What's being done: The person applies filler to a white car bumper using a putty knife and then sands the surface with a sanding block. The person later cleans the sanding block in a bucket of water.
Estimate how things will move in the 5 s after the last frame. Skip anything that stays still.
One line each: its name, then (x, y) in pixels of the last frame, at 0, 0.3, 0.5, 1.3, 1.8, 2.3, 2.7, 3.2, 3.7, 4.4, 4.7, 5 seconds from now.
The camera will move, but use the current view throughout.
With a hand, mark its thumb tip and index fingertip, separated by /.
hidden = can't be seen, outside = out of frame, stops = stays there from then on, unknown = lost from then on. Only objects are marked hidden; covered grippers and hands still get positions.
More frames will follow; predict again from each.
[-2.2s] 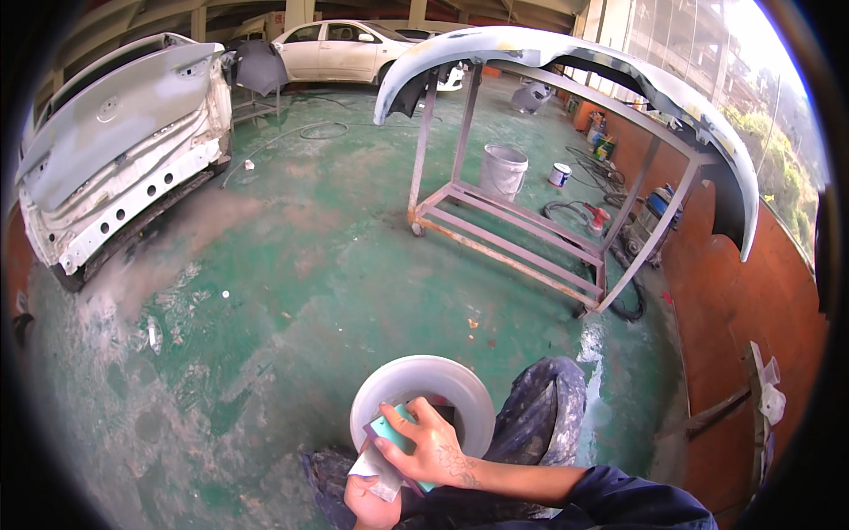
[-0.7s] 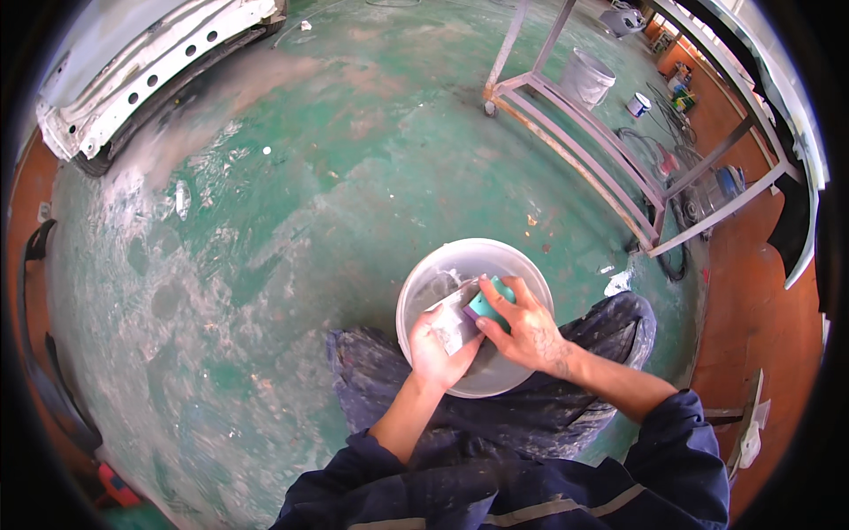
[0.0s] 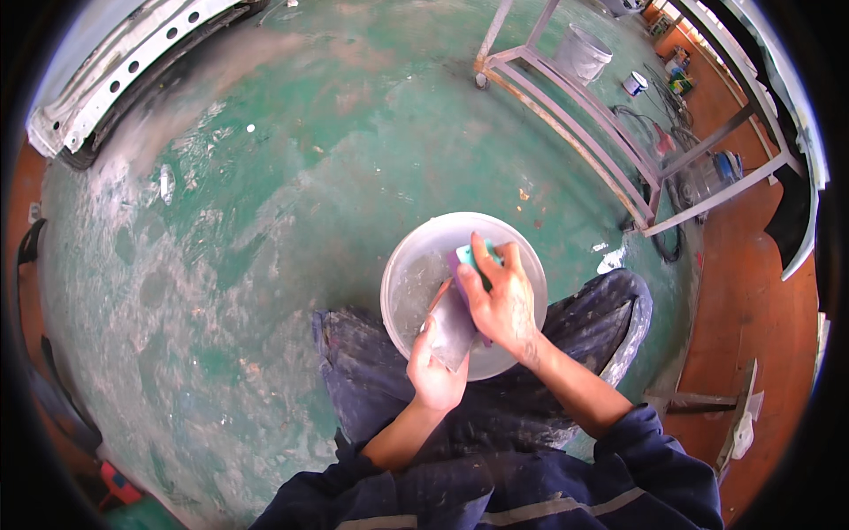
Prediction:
teal and purple sanding block: (475, 276) (466, 289) (466, 291) (466, 286) (452, 311) (457, 305) (448, 303) (442, 331) (451, 327) (455, 320) (465, 317) (469, 328)
flat metal putty spreader: (450, 329) (437, 328) (435, 328) (432, 325) (423, 342) (429, 347) (432, 350) (429, 308) (426, 313) (413, 340) (422, 357) (422, 354)
left hand: (417, 312)/(448, 279) (418, 321)/(444, 281) (416, 330)/(441, 284) (411, 341)/(431, 285) (382, 325)/(430, 285) (379, 330)/(436, 286) (383, 335)/(425, 300) (363, 336)/(425, 295) (362, 338)/(424, 291) (408, 375)/(424, 292) (411, 385)/(428, 305) (415, 383)/(434, 303)
right hand: (461, 283)/(472, 250) (458, 290)/(471, 254) (457, 296)/(470, 260) (453, 300)/(466, 255) (448, 314)/(460, 267) (446, 321)/(454, 271) (440, 317)/(450, 268) (435, 337)/(445, 283) (441, 349)/(450, 297) (445, 320)/(462, 270) (453, 308)/(463, 260) (456, 309)/(467, 262)

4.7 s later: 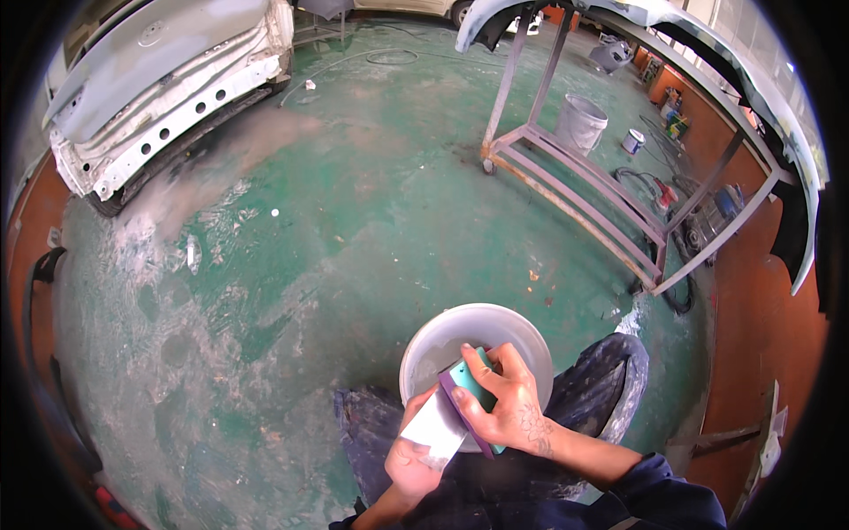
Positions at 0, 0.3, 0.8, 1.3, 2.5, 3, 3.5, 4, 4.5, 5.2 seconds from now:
teal and purple sanding block: (471, 392) (474, 401) (473, 372) (487, 389) (484, 373) (525, 340) (529, 349) (517, 355) (476, 383) (479, 357)
flat metal putty spreader: (434, 427) (434, 424) (453, 430) (458, 431) (447, 409) (451, 375) (454, 350) (456, 330) (467, 332) (462, 394)
left hand: (423, 448)/(440, 384) (427, 447)/(445, 381) (445, 460)/(452, 385) (448, 460)/(457, 385) (434, 437)/(444, 378) (464, 363)/(466, 359) (444, 375)/(447, 373) (441, 344)/(451, 328) (426, 333)/(468, 320) (419, 356)/(466, 339)
right hand: (460, 385)/(468, 345) (462, 386)/(472, 347) (462, 362)/(477, 322) (476, 370)/(493, 334) (475, 369)/(488, 330) (525, 307)/(529, 286) (530, 316)/(527, 295) (507, 329)/(510, 312) (469, 372)/(484, 334) (466, 351)/(480, 318)

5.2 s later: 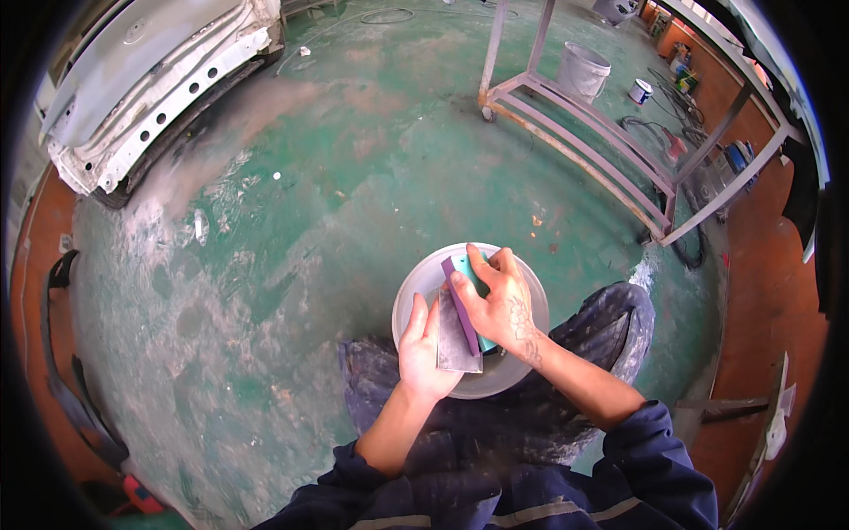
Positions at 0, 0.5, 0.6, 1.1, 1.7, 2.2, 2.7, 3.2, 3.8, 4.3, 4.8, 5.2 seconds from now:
teal and purple sanding block: (470, 299) (457, 345) (463, 320) (466, 327) (454, 333) (458, 289) (464, 300) (452, 297) (460, 299) (454, 323) (461, 323) (468, 281)
flat metal putty spreader: (454, 339) (437, 318) (441, 331) (440, 334) (438, 351) (460, 348) (444, 337) (441, 337) (442, 340) (437, 297) (433, 319) (457, 343)
left hand: (409, 300)/(457, 281) (395, 295)/(443, 272) (401, 296)/(447, 274) (410, 300)/(450, 277) (398, 305)/(449, 282) (414, 301)/(457, 283) (419, 316)/(443, 290) (414, 312)/(435, 291) (425, 315)/(445, 294) (418, 305)/(440, 282) (415, 314)/(433, 289) (434, 321)/(443, 297)
right hand: (455, 293)/(470, 260) (445, 337)/(459, 297) (449, 322)/(464, 282) (451, 315)/(468, 278) (441, 311)/(458, 274) (441, 285)/(460, 249) (446, 309)/(466, 264) (434, 292)/(457, 249) (446, 277)/(473, 239) (446, 303)/(470, 263) (442, 318)/(463, 271) (454, 285)/(476, 238)

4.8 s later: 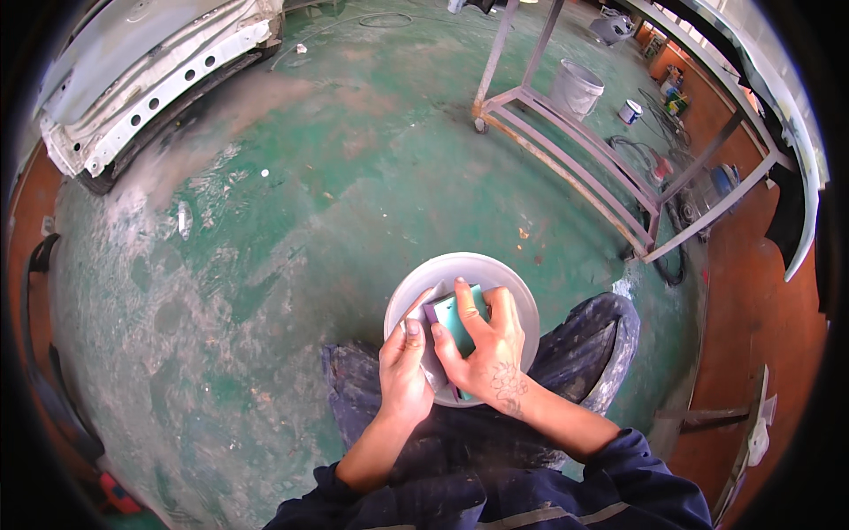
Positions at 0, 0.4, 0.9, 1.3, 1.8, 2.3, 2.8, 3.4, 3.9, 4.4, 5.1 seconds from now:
teal and purple sanding block: (456, 329) (465, 286) (479, 337) (507, 284) (451, 301) (463, 334) (460, 294) (467, 339) (446, 314) (417, 312) (444, 315)
flat metal putty spreader: (427, 325) (451, 349) (441, 338) (442, 328) (419, 316) (422, 322) (436, 342) (415, 297) (411, 329) (412, 339) (414, 354)
left hand: (411, 319)/(427, 294) (429, 326)/(437, 302) (427, 320)/(438, 298) (418, 304)/(436, 288) (399, 307)/(411, 284) (404, 307)/(415, 295) (426, 307)/(441, 301) (375, 301)/(391, 279) (357, 317)/(426, 300) (364, 324)/(422, 305) (357, 346)/(423, 308)
right hand: (437, 323)/(460, 277) (452, 291)/(475, 244) (457, 333)/(481, 286) (503, 247)/(506, 227) (431, 317)/(454, 266) (443, 336)/(459, 286) (444, 295)/(468, 246) (466, 310)/(486, 273) (428, 319)/(443, 275) (405, 322)/(420, 276) (430, 318)/(455, 272)

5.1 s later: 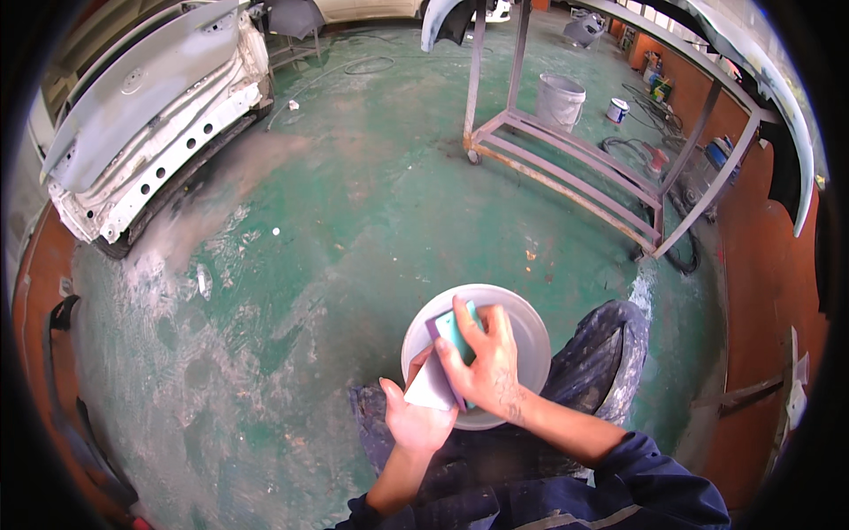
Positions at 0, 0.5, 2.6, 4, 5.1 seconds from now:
teal and purple sanding block: (456, 344) (443, 347) (468, 339) (474, 343) (488, 369)
flat metal putty spreader: (432, 383) (428, 375) (447, 389) (440, 387) (449, 395)
left hand: (378, 379)/(438, 340) (397, 375)/(432, 325) (392, 376)/(444, 340) (422, 406)/(436, 362) (441, 418)/(453, 370)
right hand: (444, 348)/(463, 304) (429, 346)/(444, 306) (449, 340)/(466, 301) (462, 345)/(474, 304) (475, 348)/(488, 310)

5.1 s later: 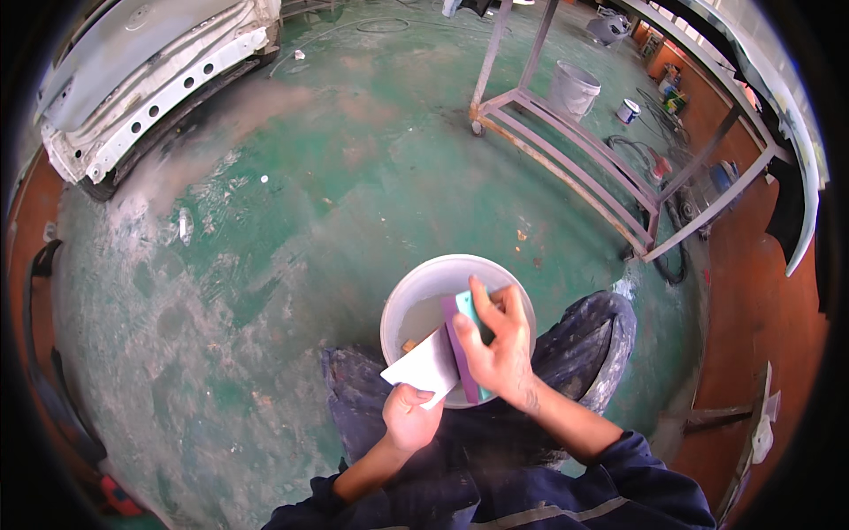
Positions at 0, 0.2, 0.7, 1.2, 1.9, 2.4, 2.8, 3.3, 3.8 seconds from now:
teal and purple sanding block: (468, 344) (462, 365) (464, 333) (476, 324) (473, 342) (467, 340) (477, 319) (450, 319) (452, 326)
flat metal putty spreader: (424, 368) (411, 356) (413, 362) (424, 371) (414, 362) (410, 346) (429, 364) (419, 374) (426, 383)
left hand: (415, 392)/(431, 341) (409, 388)/(426, 333) (405, 401)/(426, 345) (409, 413)/(428, 350) (395, 387)/(418, 336) (397, 379)/(423, 328) (414, 399)/(437, 347) (430, 405)/(434, 345) (438, 414)/(455, 360)
right hand: (457, 321)/(474, 281) (454, 334)/(472, 296) (461, 312)/(481, 280) (468, 310)/(490, 278) (456, 337)/(479, 295) (455, 342)/(477, 299) (456, 325)/(477, 284) (433, 343)/(448, 292) (434, 352)/(448, 297)

